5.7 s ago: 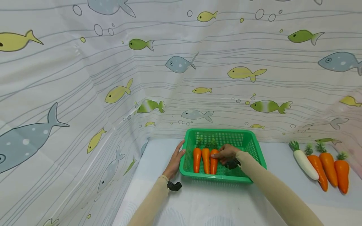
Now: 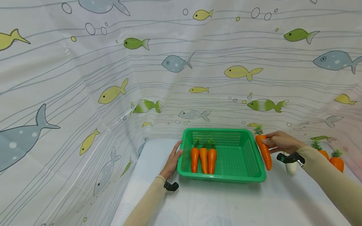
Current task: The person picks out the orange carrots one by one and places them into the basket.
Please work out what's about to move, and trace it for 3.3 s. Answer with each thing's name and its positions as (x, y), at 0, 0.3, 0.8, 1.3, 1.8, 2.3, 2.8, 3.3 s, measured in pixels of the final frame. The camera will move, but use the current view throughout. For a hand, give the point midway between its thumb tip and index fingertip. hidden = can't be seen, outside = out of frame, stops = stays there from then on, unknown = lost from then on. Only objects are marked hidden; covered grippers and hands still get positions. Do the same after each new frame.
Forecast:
orange toy carrot: (264, 150) (257, 150) (246, 152) (238, 155) (233, 158) (226, 159) (221, 160) (220, 160)
right hand: (261, 140) (252, 140) (241, 143) (234, 146) (229, 149) (222, 152) (217, 155) (216, 154)

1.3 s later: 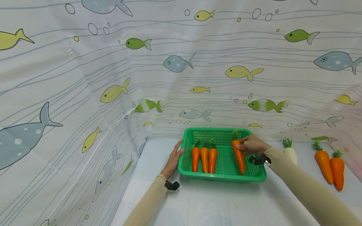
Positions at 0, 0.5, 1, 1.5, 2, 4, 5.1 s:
orange toy carrot: (239, 155) (233, 157) (227, 159) (222, 159) stops
right hand: (235, 146) (230, 149) (223, 152) (218, 155) (217, 154) (217, 152) (270, 132)

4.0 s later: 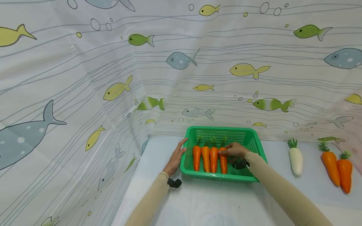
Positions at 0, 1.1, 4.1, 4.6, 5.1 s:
orange toy carrot: (331, 167) (331, 167) (318, 168) (309, 165) (300, 162)
right hand: (220, 151) (275, 132) (321, 162) unknown

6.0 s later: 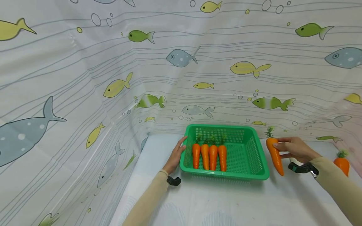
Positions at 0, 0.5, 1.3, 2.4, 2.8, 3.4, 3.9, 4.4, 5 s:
orange toy carrot: (275, 154) (263, 147) (246, 146) (233, 155) (231, 156) stops
right hand: (273, 143) (261, 136) (244, 137) (231, 146) (228, 149) stops

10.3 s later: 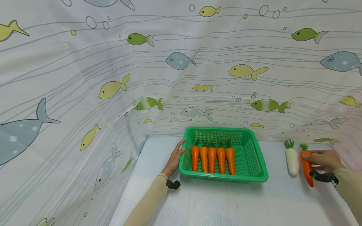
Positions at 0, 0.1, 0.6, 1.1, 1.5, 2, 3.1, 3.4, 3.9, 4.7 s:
orange toy carrot: (307, 166) (304, 166) (292, 161) (278, 157) (269, 155) (262, 149) (242, 157) stops
right hand: (307, 157) (303, 156) (289, 149) (275, 145) (266, 143) (260, 138) (237, 147) (236, 152) stops

